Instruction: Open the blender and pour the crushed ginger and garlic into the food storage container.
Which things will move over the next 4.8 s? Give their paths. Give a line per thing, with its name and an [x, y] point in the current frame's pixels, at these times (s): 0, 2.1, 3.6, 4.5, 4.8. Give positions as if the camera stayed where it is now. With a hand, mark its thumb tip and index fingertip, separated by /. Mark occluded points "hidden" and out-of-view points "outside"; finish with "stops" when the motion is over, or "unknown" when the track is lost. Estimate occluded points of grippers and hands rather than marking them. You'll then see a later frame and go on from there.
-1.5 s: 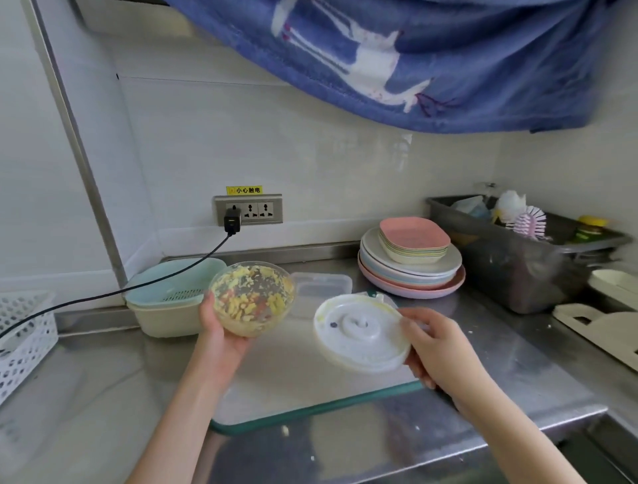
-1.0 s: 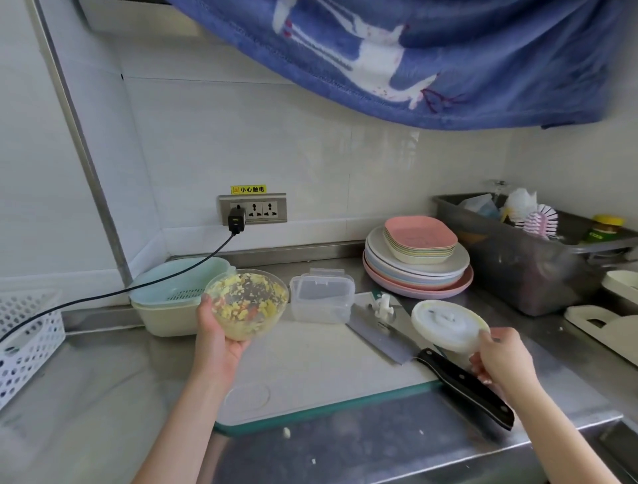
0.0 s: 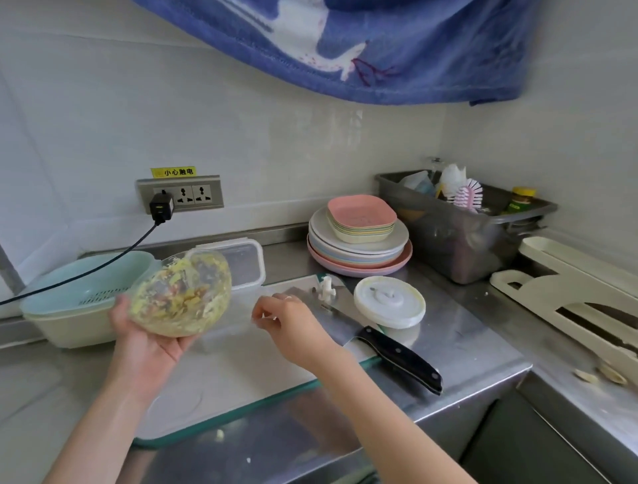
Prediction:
clear round chopper bowl: [182, 294] [194, 296] [236, 279] stops
small white plastic spoon: hidden [56, 298] [266, 322] [240, 264] [248, 283]
left hand: [122, 290]/[175, 274] [173, 314]/[168, 306] [204, 286]/[196, 258] [203, 284]/[199, 266] [203, 290]/[195, 265]
right hand: [263, 318]/[258, 320] [43, 316]/[86, 309] [271, 326]/[264, 324] [274, 275]/[261, 270] [295, 295]/[277, 287]

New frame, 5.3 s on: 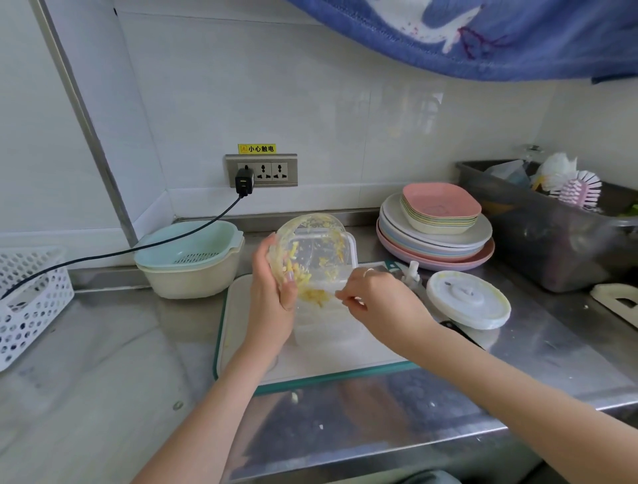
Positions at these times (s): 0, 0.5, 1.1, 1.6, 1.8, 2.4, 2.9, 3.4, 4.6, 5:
clear round chopper bowl: [310, 257] [315, 255] [314, 257] [314, 257] [322, 256] [319, 256] [322, 257] [315, 254] [327, 250] [330, 249]
small white plastic spoon: [337, 293] [308, 259] [314, 292] [330, 270] [333, 262] [343, 235] [336, 268] [340, 277] [359, 284] [350, 305]
left hand: [290, 268]/[278, 235] [294, 268]/[281, 232] [299, 277]/[284, 238] [304, 280]/[293, 249] [310, 285]/[302, 249] [308, 285]/[300, 248] [315, 283]/[299, 249] [311, 265]/[281, 232] [335, 268]/[296, 233] [332, 269]/[301, 231]
right hand: [346, 293]/[337, 296] [325, 271]/[326, 276] [326, 299]/[316, 292] [333, 280]/[332, 279] [360, 255]/[360, 261] [362, 251]/[357, 237] [355, 269]/[344, 267] [353, 277]/[337, 270] [366, 282]/[360, 276] [359, 316]/[368, 320]

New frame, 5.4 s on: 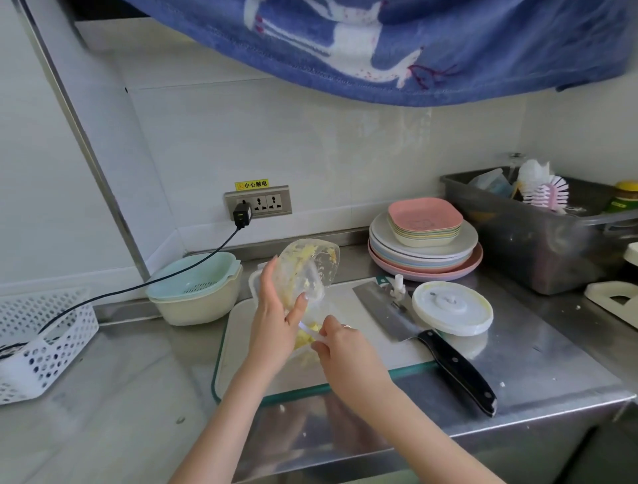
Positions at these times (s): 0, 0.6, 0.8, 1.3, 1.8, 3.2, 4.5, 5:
clear round chopper bowl: [306, 275] [308, 277] [311, 277] [306, 277] [304, 278] [296, 272] [289, 268] [298, 266]
small white plastic spoon: [312, 333] [334, 266] [321, 280] [311, 290] [307, 301] [338, 261] [317, 292] [324, 286]
left hand: [302, 292]/[275, 258] [311, 291]/[281, 262] [316, 296]/[286, 261] [312, 292]/[278, 261] [316, 298]/[281, 262] [281, 279]/[273, 274] [276, 279]/[262, 270] [287, 283]/[273, 268]
right hand: [316, 333]/[326, 335] [345, 270]/[348, 279] [323, 280]/[326, 293] [321, 296]/[327, 305] [318, 308]/[327, 314] [357, 270]/[356, 273] [325, 297]/[327, 299] [339, 287]/[341, 290]

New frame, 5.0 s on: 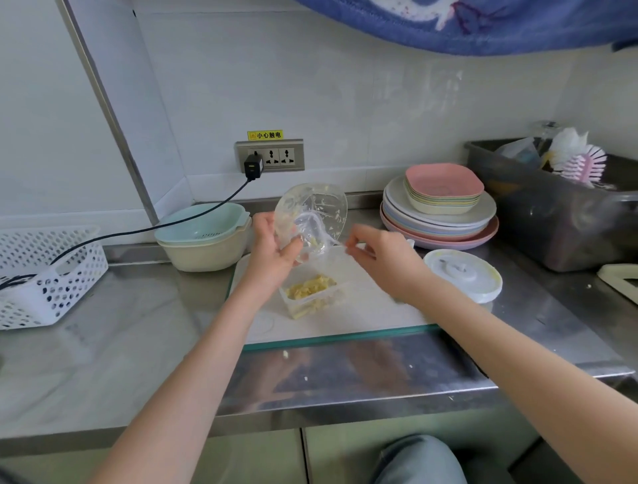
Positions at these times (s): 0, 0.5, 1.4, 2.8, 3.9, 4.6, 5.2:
clear round chopper bowl: [310, 221] [294, 222] [305, 219] [306, 219] [310, 222] [305, 223] [300, 219]
small white plastic spoon: [336, 242] [308, 240] [309, 200] [314, 195] [325, 220] [330, 267] [305, 241]
left hand: [297, 236]/[284, 220] [263, 201]/[290, 209] [280, 197]/[300, 206] [266, 208]/[294, 203] [289, 244]/[285, 216] [287, 244]/[277, 216] [280, 241]/[273, 221]
right hand: [350, 244]/[353, 247] [318, 248]/[317, 253] [319, 199]/[316, 200] [334, 196]/[327, 198] [331, 216]/[331, 215] [329, 266]/[333, 265] [309, 243]/[311, 245]

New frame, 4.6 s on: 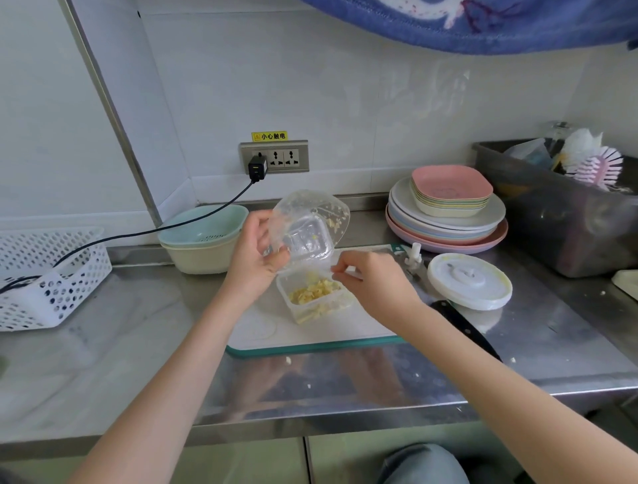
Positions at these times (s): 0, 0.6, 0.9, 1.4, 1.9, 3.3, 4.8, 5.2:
clear round chopper bowl: [309, 227] [304, 222] [300, 219] [311, 214] [301, 207] [315, 224] stops
small white plastic spoon: [334, 271] [309, 245] [350, 259] [316, 241] [312, 246] [344, 231] [348, 263] [341, 264]
left hand: [290, 247]/[280, 219] [283, 244]/[277, 224] [291, 234]/[270, 218] [305, 227]/[282, 212] [289, 223]/[270, 204] [307, 227]/[283, 212] [300, 230]/[277, 218] [303, 240]/[281, 214]
right hand: [333, 270]/[337, 270] [313, 247]/[315, 249] [338, 259]/[341, 263] [322, 245]/[330, 252] [322, 252]/[328, 258] [358, 238]/[362, 243] [343, 262]/[349, 268] [337, 270]/[343, 273]

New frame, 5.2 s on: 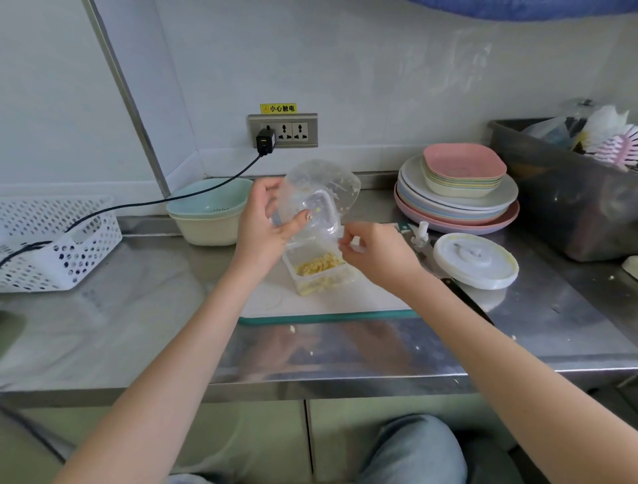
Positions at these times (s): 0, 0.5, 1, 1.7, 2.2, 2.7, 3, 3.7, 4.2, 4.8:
clear round chopper bowl: [317, 198] [319, 199] [321, 193] [314, 193] [316, 197] [325, 209] [324, 205] [294, 183] [222, 263] [220, 258]
small white plastic spoon: [347, 239] [362, 237] [360, 188] [316, 185] [317, 206] [317, 208] [333, 222] [384, 212] [369, 263] [369, 263]
left hand: [310, 212]/[289, 186] [311, 213]/[288, 187] [292, 191]/[290, 191] [283, 192]/[295, 192] [286, 195]/[290, 188] [300, 210]/[298, 197] [304, 207]/[295, 195] [271, 191]/[264, 199] [200, 230]/[214, 253] [320, 280]/[281, 184]
right hand: [342, 244]/[348, 247] [356, 237]/[363, 243] [371, 194]/[379, 206] [329, 181]/[328, 186] [317, 201]/[322, 200] [324, 207]/[324, 206] [336, 224]/[335, 223] [393, 211]/[395, 223] [359, 225]/[368, 217] [346, 184]/[333, 200]

